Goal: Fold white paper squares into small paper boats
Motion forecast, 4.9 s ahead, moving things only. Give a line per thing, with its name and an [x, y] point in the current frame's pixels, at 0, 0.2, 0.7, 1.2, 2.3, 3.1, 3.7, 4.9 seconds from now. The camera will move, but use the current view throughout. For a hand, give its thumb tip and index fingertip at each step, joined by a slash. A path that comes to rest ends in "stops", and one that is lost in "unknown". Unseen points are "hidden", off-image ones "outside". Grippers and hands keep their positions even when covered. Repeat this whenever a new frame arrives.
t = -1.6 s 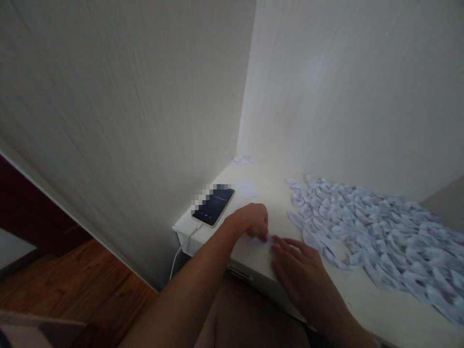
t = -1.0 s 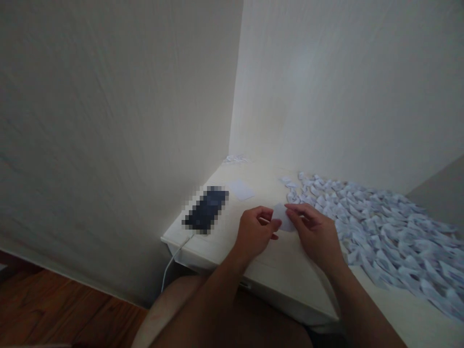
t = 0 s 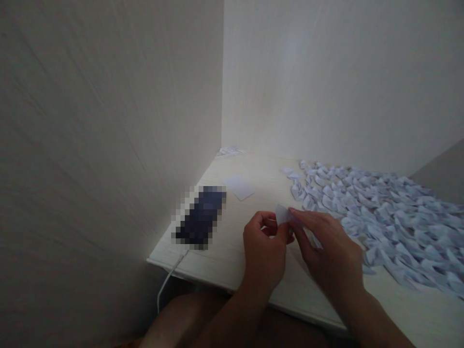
small folded white paper: [285, 216] [284, 215] [288, 219] [299, 223] [293, 225] [293, 229] [289, 228] [296, 228]
left hand: [292, 221]/[282, 221] [291, 220]/[282, 218] [293, 221]/[285, 219] [297, 227]/[295, 223] [305, 223]/[297, 225] [298, 226]/[290, 223] [287, 226]/[283, 235] [296, 224]/[291, 218]
right hand: [295, 223]/[287, 212] [296, 224]/[285, 214] [298, 220]/[292, 223] [295, 224]/[296, 219] [303, 221]/[300, 216] [296, 228]/[297, 221] [296, 226]/[298, 223] [305, 220]/[312, 222]

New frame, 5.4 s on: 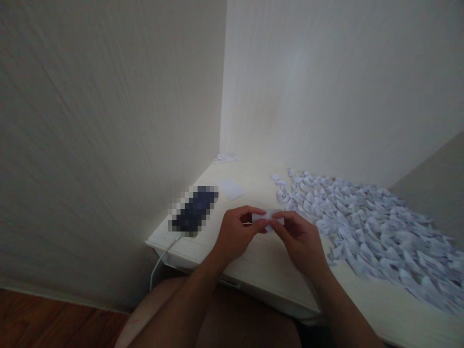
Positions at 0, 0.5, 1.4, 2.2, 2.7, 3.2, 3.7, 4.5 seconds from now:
small folded white paper: [268, 219] [268, 218] [268, 230] [269, 230] [268, 229] [273, 228] [271, 220] [271, 217]
left hand: [271, 221]/[266, 214] [268, 222]/[265, 220] [267, 227]/[266, 226] [262, 224]/[258, 226] [264, 226]/[257, 226] [266, 242]/[270, 231] [264, 227]/[262, 222] [265, 223]/[264, 223]
right hand: [271, 220]/[273, 218] [274, 218]/[271, 219] [269, 224]/[271, 224] [274, 222]/[271, 226] [269, 221]/[277, 216] [274, 218]/[282, 224] [277, 226]/[277, 221] [279, 223]/[280, 225]

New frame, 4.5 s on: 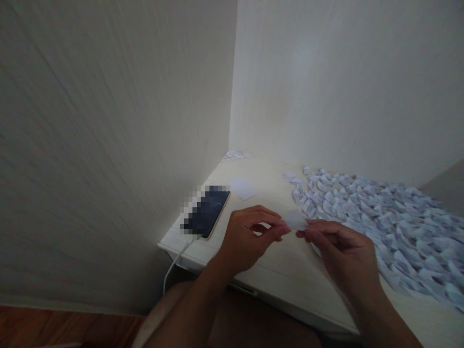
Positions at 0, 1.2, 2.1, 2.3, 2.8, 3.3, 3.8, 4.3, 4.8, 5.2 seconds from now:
small folded white paper: [295, 221] [289, 223] [295, 232] [288, 234] [285, 239] [290, 239] [286, 236] [292, 234] [298, 236] [304, 242]
left hand: [291, 230]/[289, 230] [289, 228]/[281, 219] [287, 222]/[282, 226] [283, 226]/[277, 226] [279, 228]/[274, 225] [286, 231]/[281, 228] [283, 225]/[278, 224] [290, 222]/[286, 223] [291, 223]/[292, 223] [299, 226]/[304, 231]
right hand: [304, 229]/[305, 230] [292, 228]/[292, 230] [308, 232]/[299, 229] [295, 236]/[292, 229] [294, 241]/[289, 232] [297, 234]/[298, 233] [295, 230]/[290, 224] [299, 230]/[293, 225] [303, 239]/[295, 233] [315, 241]/[305, 247]

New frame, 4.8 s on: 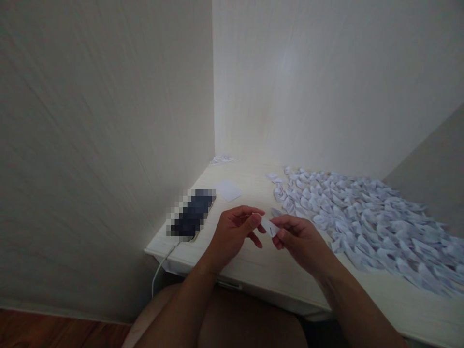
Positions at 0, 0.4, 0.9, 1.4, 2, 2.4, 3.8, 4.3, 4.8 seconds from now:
small folded white paper: [270, 227] [273, 232] [269, 237] [265, 225] [268, 231] [268, 226] [260, 222] stops
left hand: [262, 216]/[265, 217] [267, 218]/[273, 222] [265, 221]/[270, 233] [259, 210]/[268, 223] [268, 225]/[263, 230] [275, 238]/[271, 234] [264, 228]/[264, 228] [263, 228]/[263, 228] [266, 226]/[257, 221]
right hand: [273, 230]/[269, 226] [280, 230]/[276, 236] [277, 232]/[274, 239] [277, 228]/[269, 227] [271, 223]/[273, 218] [271, 227]/[270, 223] [263, 223]/[260, 221] [262, 226]/[261, 226] [263, 222]/[263, 225]

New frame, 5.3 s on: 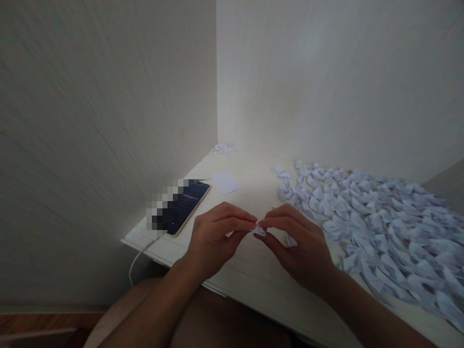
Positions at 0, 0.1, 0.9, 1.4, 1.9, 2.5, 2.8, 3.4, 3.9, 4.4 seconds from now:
small folded white paper: [259, 230] [259, 230] [259, 231] [259, 231] [261, 236] [267, 244] [266, 241] [264, 217] [264, 219] [264, 226]
left hand: [254, 225]/[260, 230] [254, 226]/[261, 231] [259, 229]/[261, 230] [258, 230]/[259, 233] [256, 233]/[261, 236] [263, 240]/[269, 240] [259, 237]/[271, 235] [260, 215]/[257, 219] [265, 223]/[261, 220] [262, 224]/[259, 229]
right hand: [260, 230]/[258, 226] [260, 230]/[259, 226] [262, 227]/[259, 233] [258, 230]/[260, 236] [258, 234]/[261, 239] [282, 247]/[273, 251] [277, 235]/[270, 242] [264, 217]/[264, 225] [257, 224]/[259, 230] [254, 229]/[258, 242]

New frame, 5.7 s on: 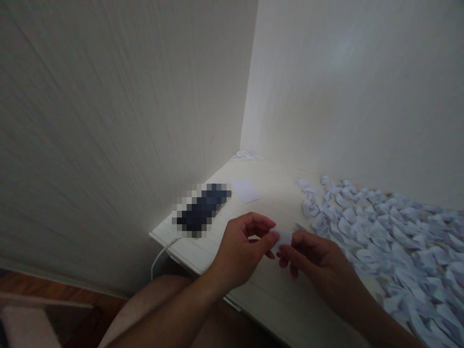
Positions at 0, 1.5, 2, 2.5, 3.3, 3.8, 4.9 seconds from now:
left hand: [283, 235]/[274, 228] [284, 254]/[287, 227] [294, 246]/[291, 239] [296, 241]/[287, 239] [293, 235]/[284, 233] [288, 243]/[287, 241] [287, 249]/[288, 233]
right hand: [278, 245]/[282, 257] [287, 247]/[286, 245] [294, 240]/[292, 246] [291, 238]/[296, 243] [289, 236]/[290, 234] [288, 237]/[295, 244] [287, 245]/[283, 237]

